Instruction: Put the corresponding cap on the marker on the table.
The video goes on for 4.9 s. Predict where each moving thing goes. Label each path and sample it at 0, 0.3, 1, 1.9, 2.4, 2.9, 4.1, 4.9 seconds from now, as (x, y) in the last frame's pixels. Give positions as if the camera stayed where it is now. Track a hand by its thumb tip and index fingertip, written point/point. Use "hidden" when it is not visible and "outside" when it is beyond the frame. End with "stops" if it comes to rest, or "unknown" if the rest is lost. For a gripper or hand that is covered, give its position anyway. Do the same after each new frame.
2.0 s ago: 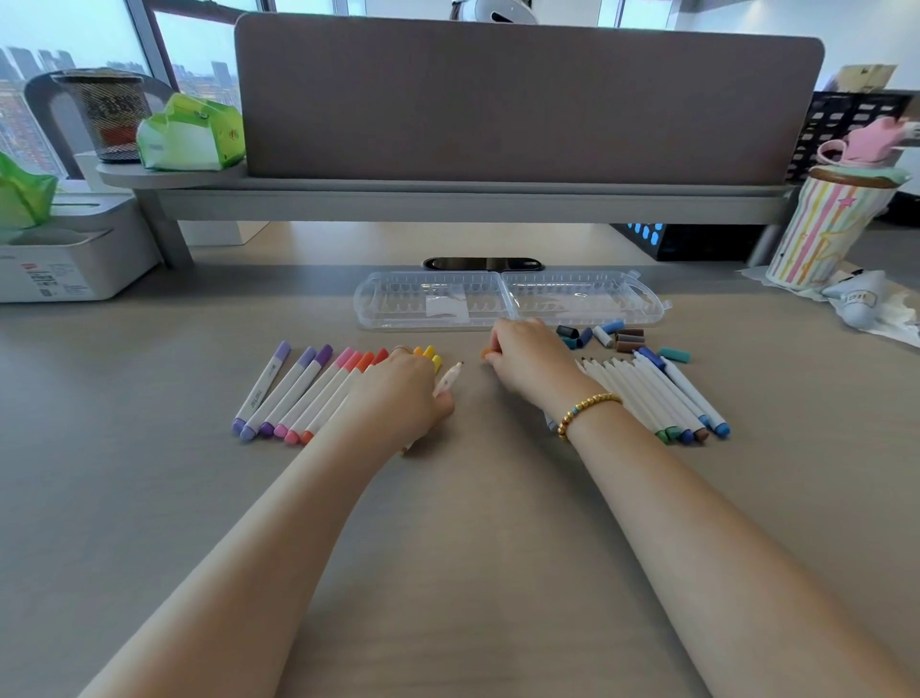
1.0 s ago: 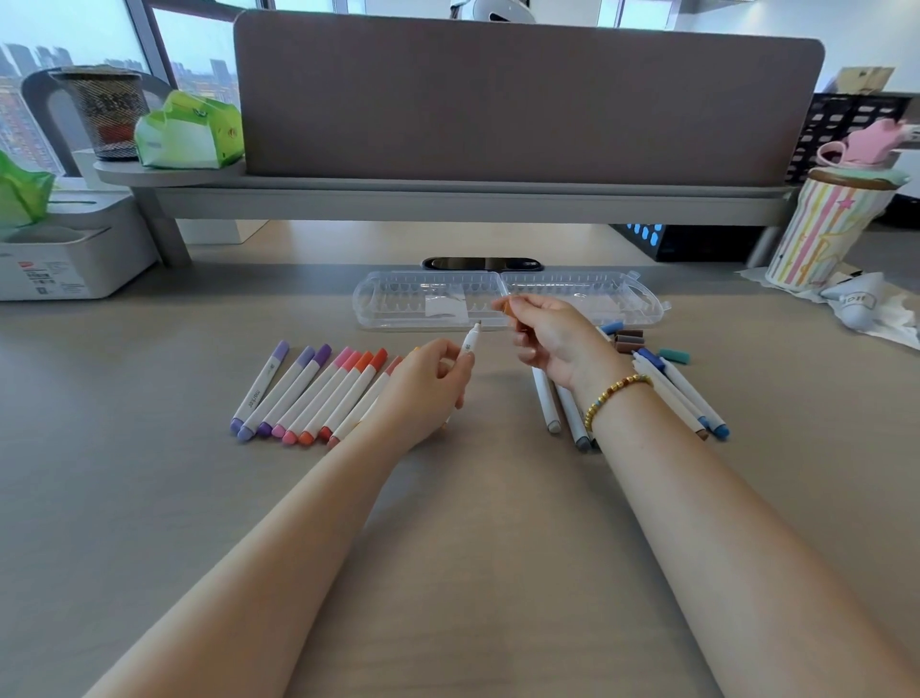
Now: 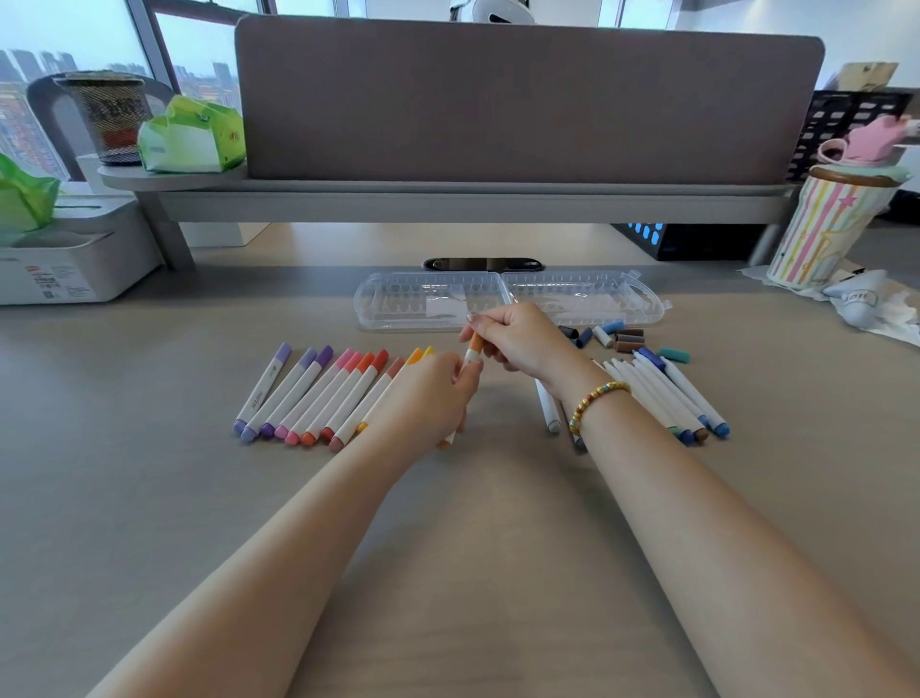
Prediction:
white marker with orange-tan end: (463, 391) (461, 374) hidden (438, 390) stops
orange-tan cap: (476, 343) (476, 329) hidden (451, 359) stops
white marker with light grey end: (546, 402) (546, 402) (546, 402) (527, 384) (546, 398) hidden (587, 390) (587, 390)
light brown cap: (628, 347) (628, 347) (628, 347) (628, 347) (628, 347) (628, 347) (628, 347) (654, 292)
left hand: (477, 350)/(465, 386) (476, 345)/(459, 383) (461, 366)/(454, 348) (532, 367)/(512, 370) (546, 350)/(521, 363) (614, 384)/(618, 380) (586, 329)/(590, 353) (564, 342)/(578, 357)
right hand: (471, 313)/(461, 342) (479, 303)/(460, 304) (617, 315)/(593, 312) (643, 341)/(623, 342) (679, 355)/(667, 361) (661, 396)/(668, 395) (645, 320)/(638, 319) (661, 288)/(643, 295)

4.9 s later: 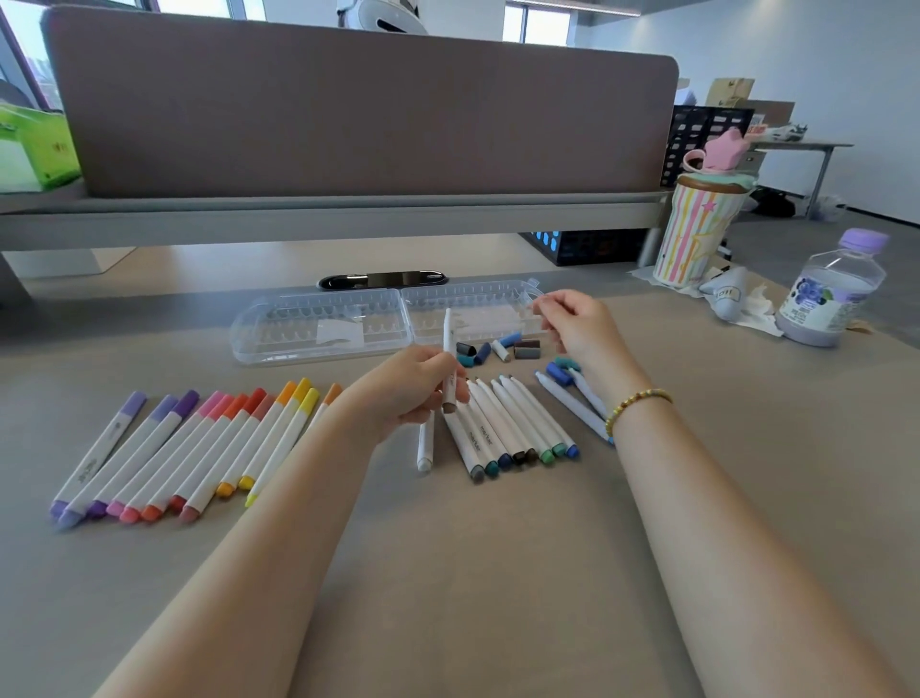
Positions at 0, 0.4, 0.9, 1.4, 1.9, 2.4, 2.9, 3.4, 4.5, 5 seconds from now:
white marker with light brown end: (448, 361) (484, 378) (480, 370) (482, 384) (488, 390) (470, 390) (395, 419) (397, 444) stops
light brown cap: (539, 305) (529, 324) (538, 330) (529, 327) (518, 344) (493, 345) hidden hidden hidden hidden
white marker with dark brown end: hidden hidden hidden hidden hidden hidden hidden hidden (517, 357) (457, 322)
left hand: (452, 365)/(467, 379) (496, 363)/(498, 404) (488, 353)/(494, 395) (493, 365)/(499, 394) (503, 371)/(508, 406) (494, 351)/(483, 400) (410, 389)/(372, 346) (427, 384)/(421, 379) (480, 352)/(480, 377) (461, 337)/(464, 349)
right hand: (545, 301)/(530, 308) (537, 312)/(520, 329) (566, 310)/(547, 324) (534, 313)/(520, 331) (518, 314)/(505, 342) (496, 324)/(475, 339) (503, 350)/(486, 360) (503, 395)/(518, 396) (520, 344)/(520, 356) (554, 332)/(536, 323)

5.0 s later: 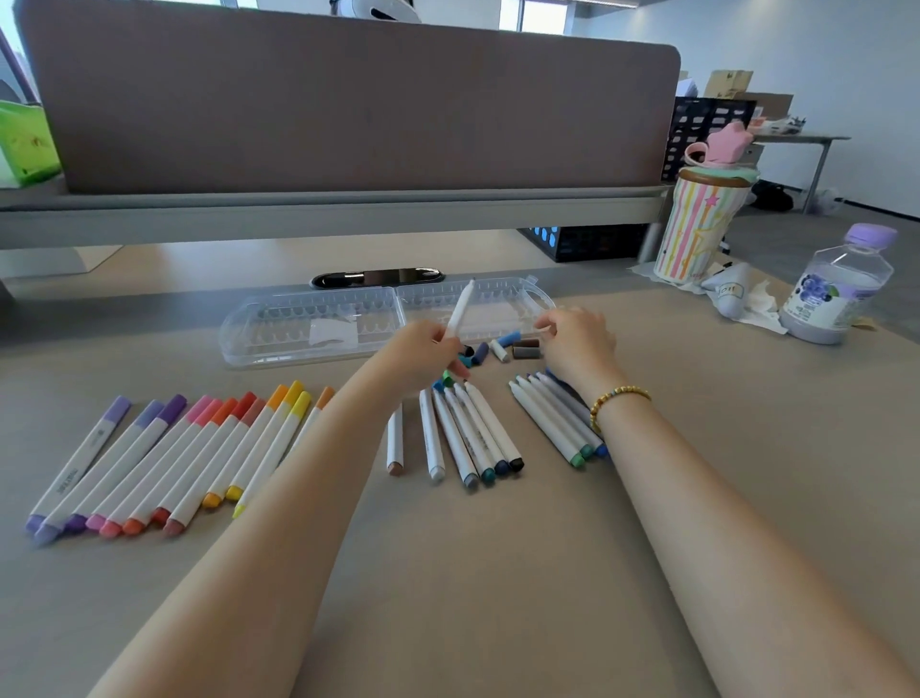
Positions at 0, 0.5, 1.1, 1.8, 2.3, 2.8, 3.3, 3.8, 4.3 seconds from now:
white marker with dark brown end: (454, 322) (449, 320) (474, 352) (466, 394) (456, 437) (448, 436) (401, 436) (389, 453) (366, 475)
dark brown cap: (526, 343) (522, 331) (515, 314) (532, 338) (504, 347) (488, 329) (400, 342) (401, 384) hidden
left hand: (458, 338)/(461, 350) (450, 341)/(454, 350) (455, 345)/(461, 382) (446, 365)/(453, 394) (469, 368)/(485, 403) (476, 342)/(485, 378) (412, 375)/(400, 397) (410, 392)/(380, 381) (467, 416)/(456, 404)
right hand: (554, 332)/(536, 322) (522, 341)/(523, 347) (525, 316)/(511, 315) (536, 313)/(530, 334) (506, 320)/(483, 338) (495, 312)/(469, 311) (541, 312)/(517, 312) (532, 337)/(508, 341) (496, 388)/(499, 389)

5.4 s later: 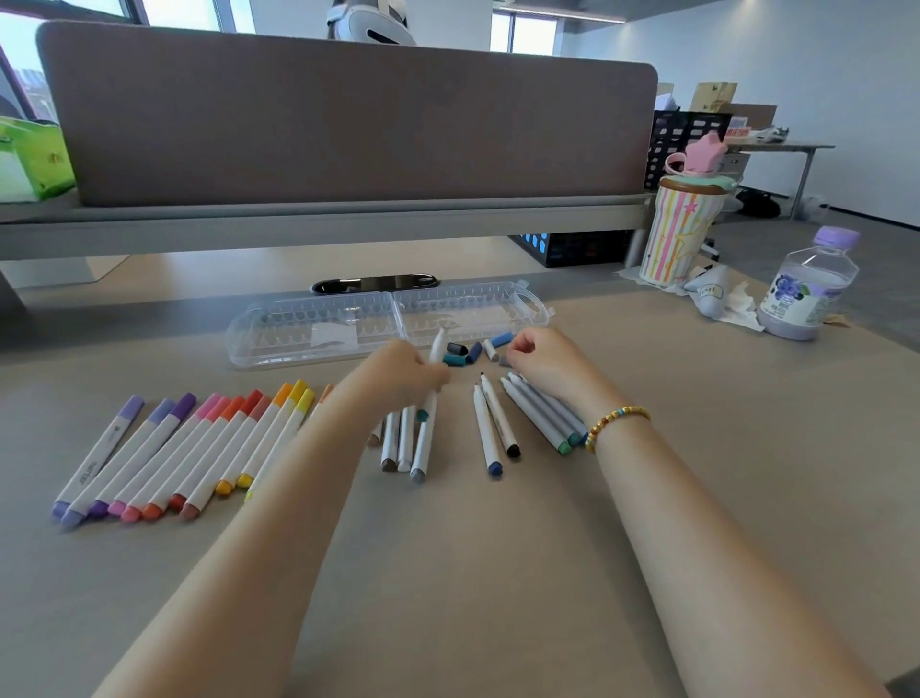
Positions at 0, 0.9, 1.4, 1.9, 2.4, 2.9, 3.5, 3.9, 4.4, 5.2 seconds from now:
white marker with teal end: (431, 374) (387, 366) (397, 366) (411, 371) (413, 373) (409, 365) (373, 437) (382, 445) stops
teal cap: (454, 360) (461, 311) (457, 315) (463, 314) (466, 329) (447, 332) (429, 351) (417, 364) (403, 380) (403, 380)
white marker with mint end: (545, 410) (545, 410) (545, 410) (545, 410) (545, 410) (545, 410) (545, 410) (545, 410) (545, 410) (547, 433)
white marker with green end: (536, 416) (536, 416) (536, 416) (536, 416) (536, 416) (536, 416) (536, 416) (536, 416) (536, 416) (533, 436)
left hand: (442, 368)/(428, 393) (392, 361)/(403, 382) (415, 363)/(414, 384) (435, 366)/(431, 385) (442, 364)/(438, 384) (444, 341)/(426, 387) (400, 387)/(380, 355) (437, 389)/(424, 391) (505, 405)/(461, 409) (549, 398)/(526, 392)
right hand: (508, 351)/(505, 360) (464, 315)/(468, 307) (463, 309)/(459, 306) (469, 312)/(464, 314) (472, 301)/(455, 320) (450, 307)/(434, 327) (494, 298)/(472, 298) (513, 342)/(502, 350) (529, 383)/(538, 390) (564, 346)/(554, 354)

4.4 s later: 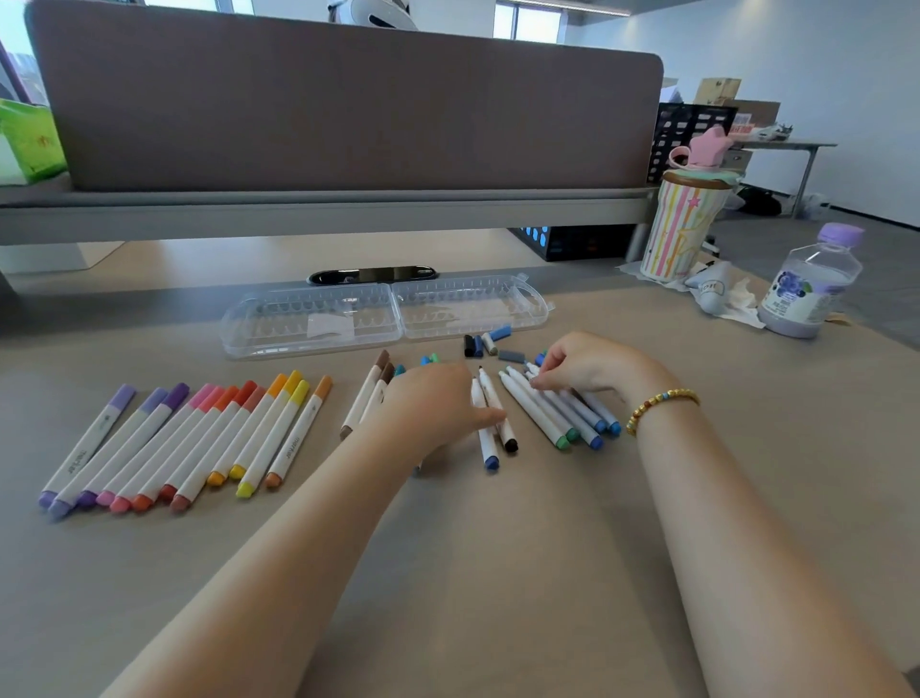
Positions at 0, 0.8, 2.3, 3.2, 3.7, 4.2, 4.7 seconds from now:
white marker with mint end: (542, 404) (544, 428) (456, 348) (468, 365) (461, 361) (446, 369) (388, 401)
mint cap: (559, 355) (559, 355) hidden (511, 322) (493, 324) (470, 321) (405, 369)
white marker with green end: (533, 410) (531, 431) (422, 362) (426, 380) (427, 373) (421, 360) (384, 373)
left hand: (503, 398)/(458, 402) (548, 392)/(525, 386) (458, 346)/(457, 358) (467, 367)/(479, 390) (458, 361)/(470, 385) (459, 345)/(462, 383) (407, 381)/(380, 400)
right hand: (527, 377)/(537, 385) (563, 340)/(553, 348) (543, 319)/(540, 311) (518, 314)/(515, 318) (500, 311)/(493, 315) (477, 308)/(464, 313) (491, 325)/(471, 320)

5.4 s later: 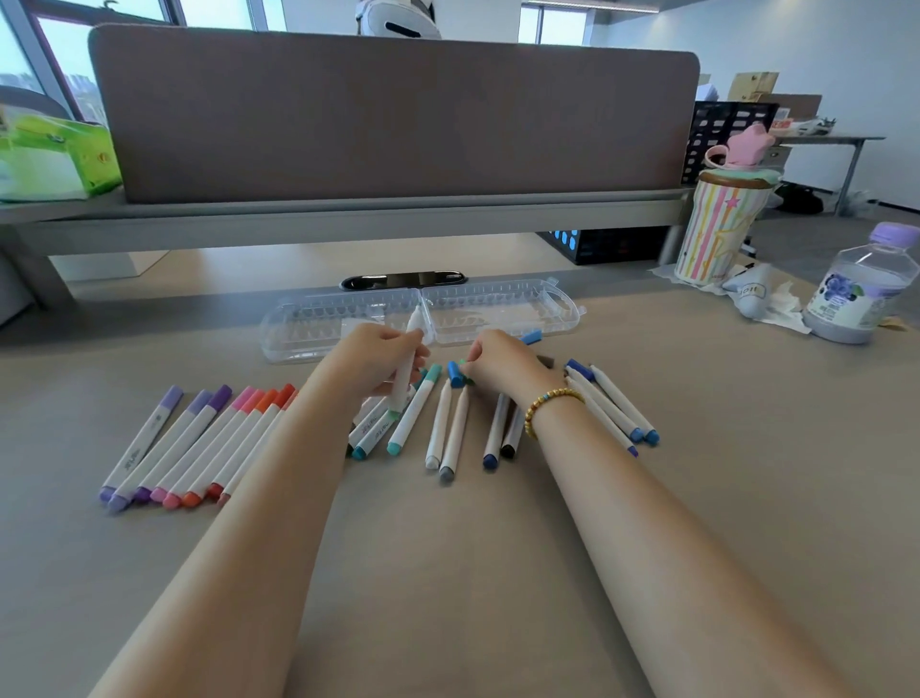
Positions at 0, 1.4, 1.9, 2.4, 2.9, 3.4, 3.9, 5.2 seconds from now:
white marker with green end: (405, 361) (441, 383) (434, 378) (427, 381) (418, 426) (418, 425) hidden (412, 430)
green cap: (467, 377) (476, 319) (460, 326) (441, 331) (429, 379) (435, 374) hidden hidden
white marker with navy end: (496, 429) (496, 429) (496, 429) (496, 429) (496, 429) (496, 429) (496, 429) (461, 354)
navy cap: (510, 352) (510, 352) (510, 352) (510, 352) (510, 352) (510, 352) (510, 352) (515, 300)
left hand: (420, 330)/(427, 357) (461, 356)/(471, 377) (454, 345)/(467, 367) (441, 348)/(444, 368) (427, 387)/(401, 399) (431, 383)/(403, 397) (478, 372)/(458, 380) (471, 338)/(478, 353)
right hand: (465, 363)/(469, 373) (482, 312)/(470, 305) (468, 316)/(452, 312) (488, 304)/(470, 304) (510, 317)/(488, 313) (523, 318)/(500, 314) (558, 338)/(541, 345) (528, 299)/(515, 294)

